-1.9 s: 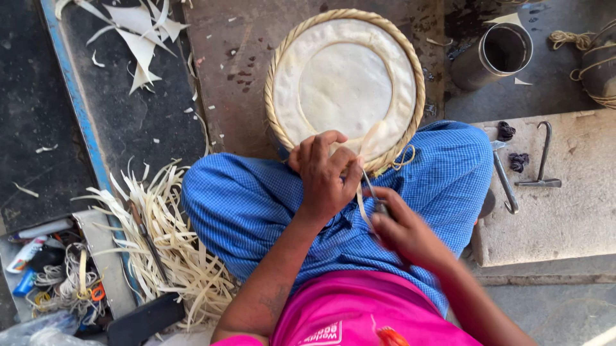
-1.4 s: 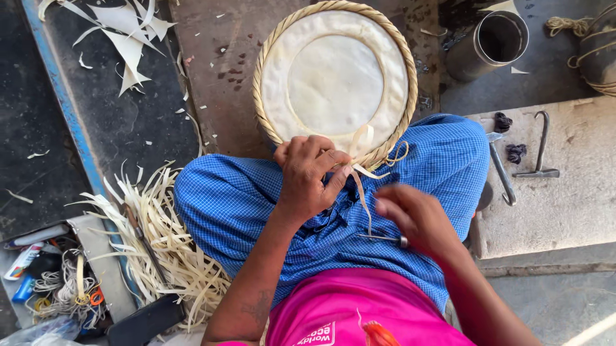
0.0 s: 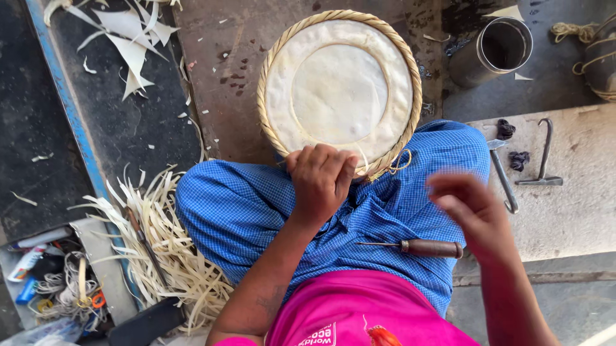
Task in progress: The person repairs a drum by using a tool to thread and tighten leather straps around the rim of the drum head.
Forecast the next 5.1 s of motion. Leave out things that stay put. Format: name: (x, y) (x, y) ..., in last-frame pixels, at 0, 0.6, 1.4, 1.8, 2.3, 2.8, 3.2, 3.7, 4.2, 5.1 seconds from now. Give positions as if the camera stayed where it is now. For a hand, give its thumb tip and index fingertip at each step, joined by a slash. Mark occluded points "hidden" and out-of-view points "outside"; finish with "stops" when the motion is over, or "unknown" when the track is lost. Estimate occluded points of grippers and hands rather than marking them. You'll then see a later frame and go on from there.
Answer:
drum with white skin head and braided rim: (339, 96) (338, 77) (326, 63) (330, 58) (338, 85) (342, 88) (337, 89) (365, 90) (365, 90) (340, 87)
awl with wooden handle: (416, 247) (430, 191) (387, 139) (385, 134) (374, 179) (387, 187) (387, 187) (387, 187) (387, 187) (371, 181)
pale leather strap: (362, 163) (316, 80) outside (344, 8) (348, 111) (379, 189) (382, 174) (390, 163) (373, 156) (332, 121)
left hand: (357, 162)/(350, 161) (363, 103)/(354, 101) (372, 91)/(343, 69) (372, 95)/(345, 77) (362, 147)/(365, 138) (361, 155)/(365, 152) (357, 142)/(338, 133) (418, 198)/(411, 173) (404, 184)/(403, 174) (355, 142)/(348, 139)
right hand: (434, 215)/(436, 185) (440, 207)/(430, 183) (392, 158)/(400, 125) (391, 152)/(391, 120) (373, 194)/(385, 176) (377, 182)/(373, 174) (421, 212)/(411, 211) (411, 195)/(401, 181) (410, 188)/(420, 152) (369, 197)/(375, 173)

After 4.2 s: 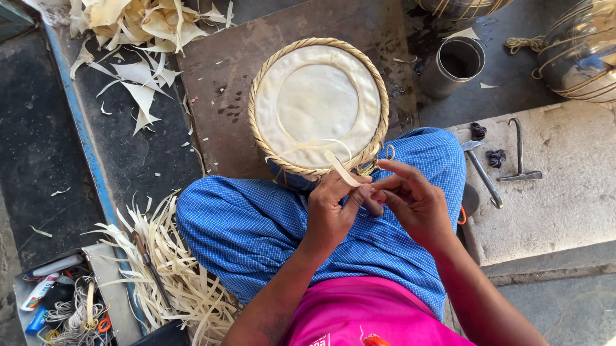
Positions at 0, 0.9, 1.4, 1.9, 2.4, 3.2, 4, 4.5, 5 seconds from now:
drum with white skin head and braided rim: (319, 110) (304, 111) (302, 113) (305, 112) (307, 109) (312, 113) (306, 109) (314, 105) (305, 109)
awl with wooden handle: (370, 200) (349, 195) (348, 197) (348, 197) (350, 203) (366, 249) (366, 249) (366, 249) (358, 252)
pale leather strap: (337, 165) (303, 142) (307, 143) (308, 145) (313, 136) (314, 144) (300, 143) (302, 142) (308, 140)
left hand: (370, 189)/(369, 181) (326, 159)/(321, 157) (334, 159)/(327, 157) (333, 158)/(327, 156) (342, 172)/(335, 159) (330, 175)/(338, 169) (328, 180)/(331, 174) (333, 180)/(337, 171) (342, 171)/(338, 164)
right hand: (379, 194)/(382, 161) (350, 212)/(354, 189) (348, 214)/(353, 191) (348, 215)/(352, 192) (353, 220)/(348, 202) (341, 191)/(349, 188) (334, 189)/(341, 183) (348, 186)/(347, 178) (377, 267)/(372, 244)

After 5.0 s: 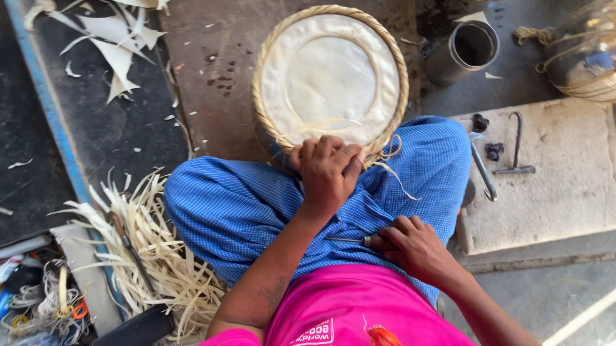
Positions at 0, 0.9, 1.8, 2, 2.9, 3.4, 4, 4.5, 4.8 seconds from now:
awl with wooden handle: (373, 241) (409, 208) (377, 186) (376, 191) (379, 207) (379, 207) (374, 195) (370, 198) (368, 201)
pale leather strap: (332, 123) (332, 123) (332, 123) (332, 123) (382, 195) (389, 171) (334, 143) (334, 140) (348, 133)
left hand: (364, 157)/(360, 149) (385, 171)/(358, 154) (373, 166)/(356, 160) (363, 157)/(358, 156) (354, 159)/(354, 152) (386, 198)/(381, 185) (357, 156)/(353, 152) (357, 153)/(349, 151) (367, 163)/(356, 155)
right hand: (387, 255)/(384, 232) (422, 223)/(414, 197) (371, 201)/(377, 169) (369, 204)/(377, 174) (423, 240)/(410, 231) (390, 197)/(386, 188) (372, 205)/(371, 184) (370, 203)/(356, 194) (352, 206)/(356, 191)

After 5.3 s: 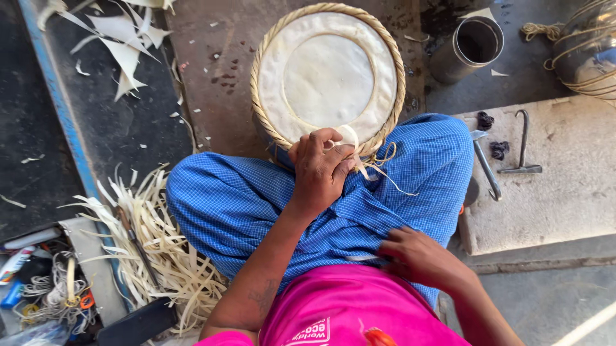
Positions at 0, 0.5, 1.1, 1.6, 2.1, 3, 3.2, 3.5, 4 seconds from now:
drum with white skin head and braided rim: (327, 84) (330, 87) (333, 86) (337, 87) (324, 84) (332, 96) stops
awl with wooden handle: (385, 258) (384, 234) (384, 234) (384, 234) (555, 135) (438, 107) (391, 115) (346, 95) hidden
pale leather strap: (353, 144) (351, 173) (370, 178) (359, 194) stops
left hand: (355, 164)/(353, 150) (350, 168)/(354, 155) (348, 168)/(351, 150) (346, 167)/(344, 139) (344, 165)/(339, 157) (328, 156)/(326, 140) (331, 160)/(328, 146) (330, 162)/(330, 147) (319, 145)/(320, 131)
right hand: (383, 262)/(382, 249) (356, 198)/(363, 195) (369, 178)/(372, 174) (396, 217)/(403, 193) (518, 145)/(535, 135) (433, 96)/(440, 91) (422, 105)/(422, 110) (401, 74)/(401, 99) (354, 88)/(358, 113)

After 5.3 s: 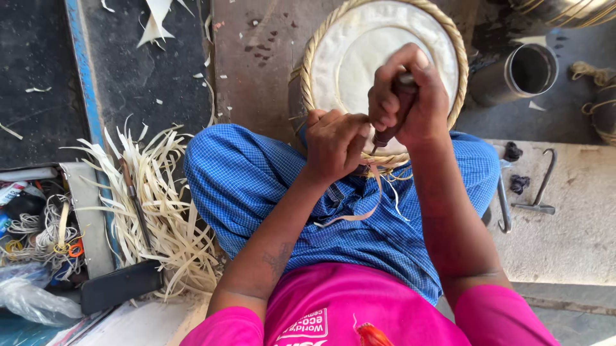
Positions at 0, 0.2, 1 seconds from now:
left hand: (369, 123)/(370, 120) (349, 138)/(349, 134) (360, 164)/(364, 173)
right hand: (421, 53)/(385, 71) (428, 122)/(427, 116) (359, 199)/(351, 201)

